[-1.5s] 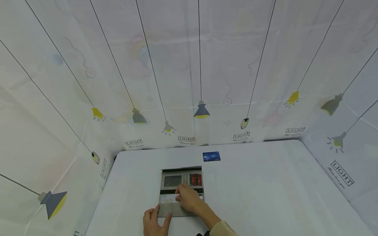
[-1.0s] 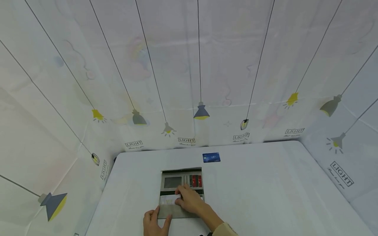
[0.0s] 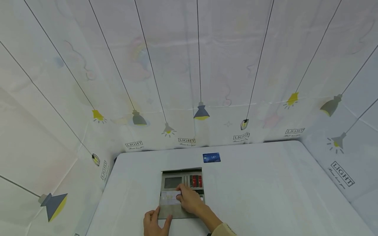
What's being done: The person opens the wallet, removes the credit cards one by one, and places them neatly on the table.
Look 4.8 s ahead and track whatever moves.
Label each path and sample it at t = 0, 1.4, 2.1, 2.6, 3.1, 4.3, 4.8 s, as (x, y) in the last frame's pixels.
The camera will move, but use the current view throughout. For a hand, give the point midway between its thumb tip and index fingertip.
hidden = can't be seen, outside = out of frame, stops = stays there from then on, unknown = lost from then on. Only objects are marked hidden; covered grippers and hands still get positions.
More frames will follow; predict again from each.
white patterned credit card: (171, 198) (183, 190) (201, 187) (212, 180) (214, 174) (213, 168) (213, 168)
right hand: (181, 192) (193, 186) (213, 181) (225, 175) (226, 169) (225, 165) (225, 165)

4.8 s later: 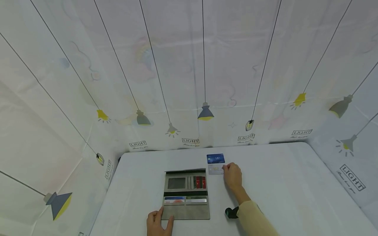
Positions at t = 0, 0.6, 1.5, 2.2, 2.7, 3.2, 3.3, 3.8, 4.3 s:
right hand: (229, 166) (227, 167) (210, 183) (209, 194) (207, 197) stops

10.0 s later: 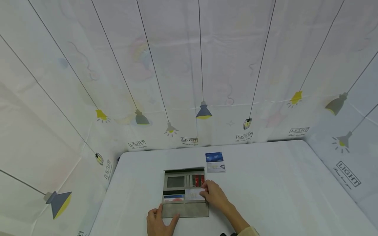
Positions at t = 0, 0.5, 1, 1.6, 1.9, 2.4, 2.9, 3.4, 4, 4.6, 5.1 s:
white patterned credit card: (195, 194) (195, 194) (197, 186) (203, 184) (207, 183) (215, 181) (217, 181) (217, 179) stops
right hand: (206, 189) (206, 188) (209, 185) (214, 183) (218, 182) (226, 179) (229, 179) stops

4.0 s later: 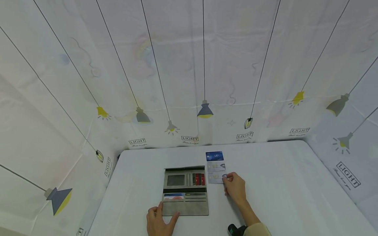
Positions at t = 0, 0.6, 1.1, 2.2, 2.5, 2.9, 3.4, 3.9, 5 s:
right hand: (229, 176) (229, 176) (229, 176) (220, 178) (213, 179) (205, 181) (201, 190) stops

